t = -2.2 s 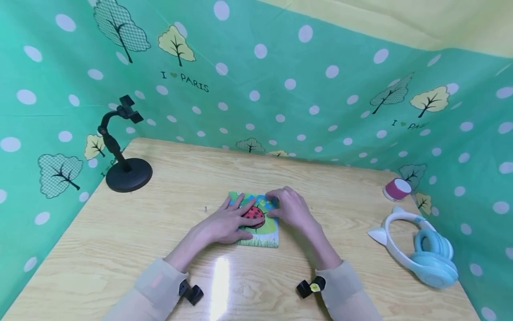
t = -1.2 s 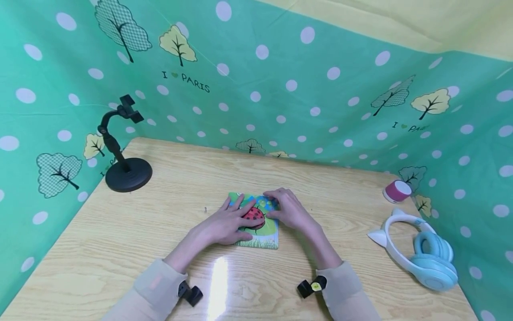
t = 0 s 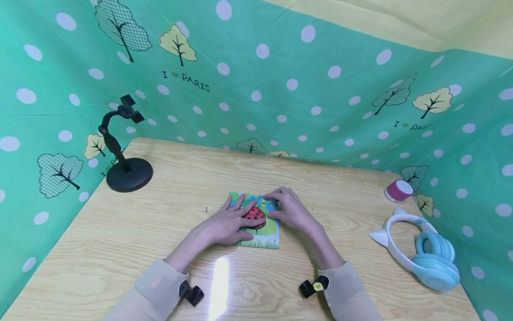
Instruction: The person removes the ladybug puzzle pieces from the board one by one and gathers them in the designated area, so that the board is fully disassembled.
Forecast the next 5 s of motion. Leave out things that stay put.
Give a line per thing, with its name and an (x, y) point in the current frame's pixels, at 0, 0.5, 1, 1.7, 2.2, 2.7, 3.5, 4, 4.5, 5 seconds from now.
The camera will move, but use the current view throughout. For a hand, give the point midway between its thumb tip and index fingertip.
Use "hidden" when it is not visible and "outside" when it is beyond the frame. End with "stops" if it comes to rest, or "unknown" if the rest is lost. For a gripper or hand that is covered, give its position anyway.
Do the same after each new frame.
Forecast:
blue sky corner puzzle piece: (270, 204) (270, 204) (270, 203) (273, 202) (299, 200) (334, 198) (350, 201) stops
right hand: (263, 207) (266, 206) (265, 205) (271, 205) (301, 199) (336, 195) (352, 200) (349, 201) (351, 194) (337, 177)

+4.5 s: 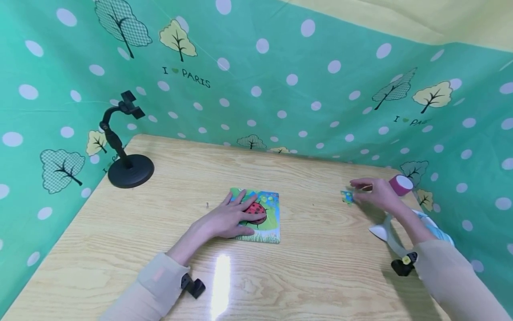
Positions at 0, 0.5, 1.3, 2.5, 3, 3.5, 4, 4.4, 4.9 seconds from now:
right hand: (351, 190) (337, 172) (283, 189) (265, 211) (265, 211) stops

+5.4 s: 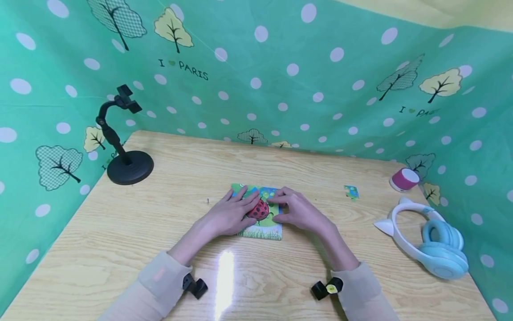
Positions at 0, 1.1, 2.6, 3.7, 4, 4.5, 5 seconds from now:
red and green puzzle piece: (270, 208) (309, 206) (354, 210) stops
right hand: (268, 211) (311, 205) (356, 211) (351, 188) (338, 171) (311, 165) (283, 185)

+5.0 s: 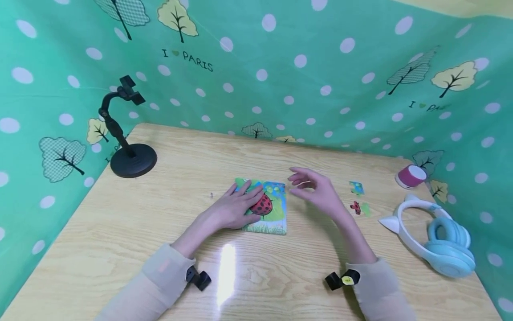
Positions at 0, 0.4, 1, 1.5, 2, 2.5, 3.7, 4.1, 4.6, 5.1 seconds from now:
green and white corner puzzle piece: (276, 220) (276, 220) (276, 220) (276, 220) (276, 219) (276, 219) (280, 219) (290, 219) (327, 221) (360, 221)
right hand: (288, 181) (273, 201) (268, 212) (268, 215) (267, 217) (267, 224) (272, 225) (284, 222) (322, 224) (353, 221)

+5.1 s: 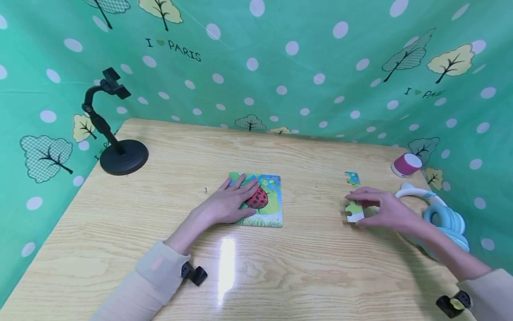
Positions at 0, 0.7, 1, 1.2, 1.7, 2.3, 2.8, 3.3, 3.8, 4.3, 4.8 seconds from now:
green and white corner puzzle piece: (355, 212) (367, 220) stops
right hand: (349, 213) (363, 220) (361, 221) (361, 221) (354, 191) (323, 152) (290, 147) (267, 164) (260, 182) stops

